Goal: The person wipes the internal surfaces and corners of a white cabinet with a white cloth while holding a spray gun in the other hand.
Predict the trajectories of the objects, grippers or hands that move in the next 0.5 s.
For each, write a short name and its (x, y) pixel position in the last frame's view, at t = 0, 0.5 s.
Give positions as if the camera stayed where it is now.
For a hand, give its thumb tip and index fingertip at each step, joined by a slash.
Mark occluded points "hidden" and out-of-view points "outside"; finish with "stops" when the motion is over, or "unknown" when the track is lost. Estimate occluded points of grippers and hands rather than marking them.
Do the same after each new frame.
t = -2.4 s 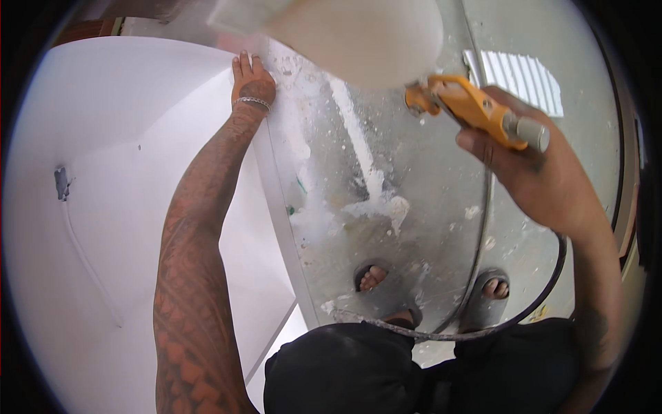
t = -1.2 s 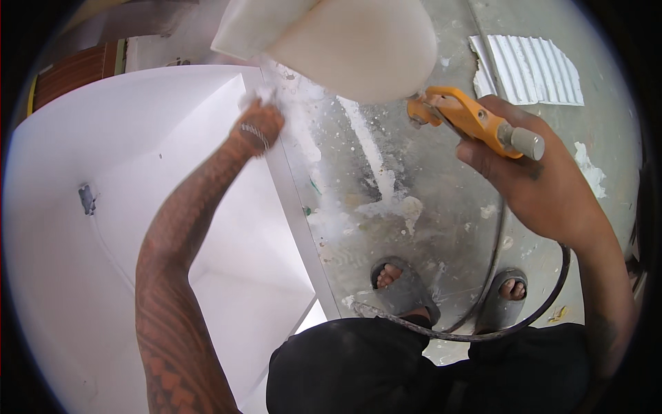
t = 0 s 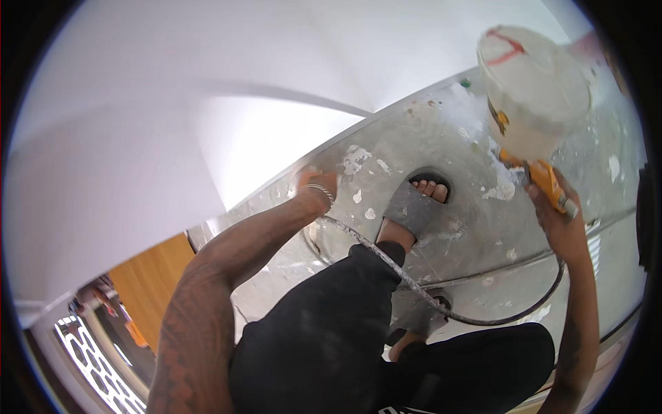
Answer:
orange spray gun with white cup: (531, 140) (472, 219)
white cloth: (316, 169) (414, 121)
left hand: (328, 180)/(326, 171) (422, 133)/(414, 135)
right hand: (532, 184)/(533, 170) (514, 244)/(493, 205)

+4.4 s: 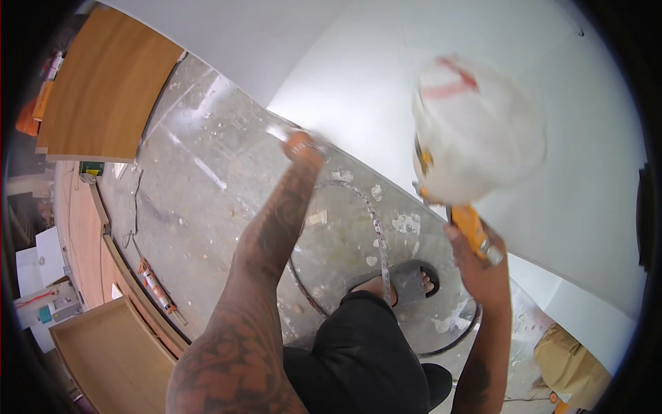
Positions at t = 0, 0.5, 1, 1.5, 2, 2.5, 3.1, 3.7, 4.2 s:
orange spray gun with white cup: (465, 176) (474, 218) (406, 190) (413, 198) (473, 219) hidden hidden hidden hidden
white cloth: (293, 136) (294, 115) (314, 124) (322, 130) (354, 158) (226, 64) hidden hidden hidden
left hand: (291, 129)/(297, 128) (294, 111)/(303, 114) (324, 120)/(318, 121) (331, 127)/(318, 127) (342, 146)/(342, 147) (226, 69)/(214, 59) unknown
right hand: (452, 228)/(452, 217) (449, 261)/(450, 252) (416, 239)/(419, 219) (418, 248)/(419, 233) (445, 272)/(452, 255) (582, 352)/(591, 308) unknown

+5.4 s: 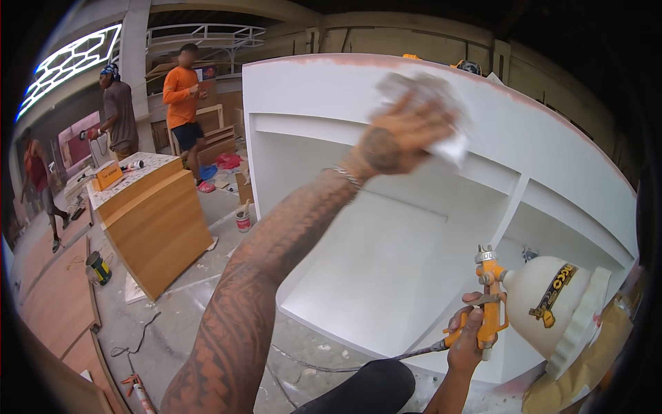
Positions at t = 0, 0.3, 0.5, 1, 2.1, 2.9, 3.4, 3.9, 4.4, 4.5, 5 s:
orange spray gun with white cup: (522, 300) (511, 309) (512, 312) (528, 341) (520, 364) (479, 387) (475, 394) (480, 400) outside (483, 412) (490, 386)
white cloth: (424, 114) (270, 99) (324, 115) (431, 159) (590, 209) (599, 246) (575, 178) (629, 221) (618, 213) (607, 202) (474, 122)
left hand: (428, 145)/(451, 128) (291, 86)/(272, 73) (353, 101)/(328, 85) (442, 175)/(453, 150) (587, 234)/(599, 232) (590, 254)/(597, 260) (564, 202)/(582, 205) (624, 235)/(628, 241) (611, 230)/(614, 236) (600, 224)/(605, 227) (467, 141)/(494, 145)
right hand: (478, 305)/(483, 285) (470, 313)/(471, 295) (469, 315)/(468, 301) (495, 332)/(499, 313) (496, 345)/(497, 342) (454, 377)/(453, 377) (468, 378)/(473, 376) (472, 386)/(479, 385) (477, 389)/(486, 387) (476, 391)/(484, 387) (472, 373)/(479, 358)

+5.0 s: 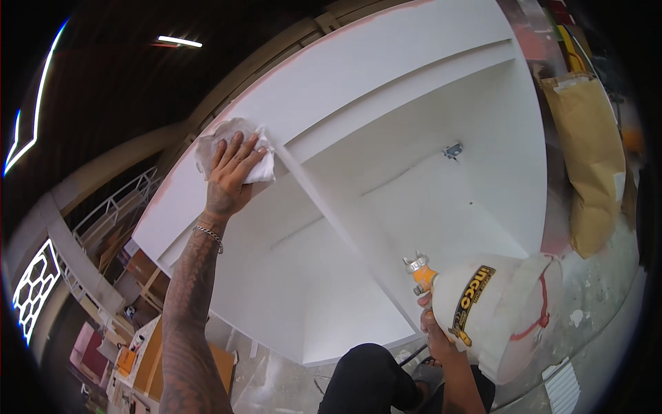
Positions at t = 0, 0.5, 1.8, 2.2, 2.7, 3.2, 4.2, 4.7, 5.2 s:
orange spray gun with white cup: (471, 305) (446, 288) (345, 233) (301, 259) (330, 288) (337, 297) (431, 235) (438, 254) (518, 265)
white cloth: (236, 153) (158, 236) (319, 376) (320, 372) (332, 355) (331, 364) (319, 387) (313, 382) (368, 349)
left hand: (249, 166)/(262, 148) (161, 218)/(147, 221) (338, 368)/(340, 365) (338, 366)/(341, 363) (353, 350)/(352, 349) (354, 357)/(356, 355) (320, 394)/(326, 388) (319, 390)/(324, 384) (367, 351)/(371, 349)
right hand: (429, 312)/(434, 291) (417, 299)/(412, 292) (355, 244)/(365, 244) (308, 265)/(313, 268) (345, 288)/(352, 289) (355, 300)/(362, 301) (428, 221)/(433, 226) (442, 246)/(447, 251) (530, 281)/(533, 286)

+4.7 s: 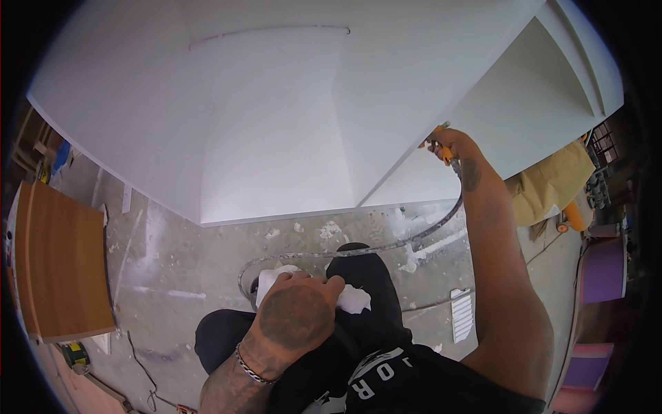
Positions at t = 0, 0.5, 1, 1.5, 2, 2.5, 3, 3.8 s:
orange spray gun with white cup: (443, 145) (496, 202) (516, 296) (514, 226) (185, 295) (231, 259) (240, 246) (236, 234)
white cloth: (310, 290) (363, 231) (212, 292) outside (276, 375) (308, 339) (315, 305) (317, 295)
left hand: (328, 304)/(332, 293) (366, 234)/(366, 231) (215, 287)/(207, 278) outside (275, 382)/(275, 376) (300, 340)/(307, 337) (305, 311)/(311, 305) (305, 300)/(312, 295)
right hand: (427, 133)/(429, 140) (480, 214)/(480, 219) (480, 294)/(473, 302) (467, 275)/(455, 268) (248, 300)/(240, 281) (264, 261)/(267, 246) (266, 246)/(270, 236) (272, 137)/(263, 128)

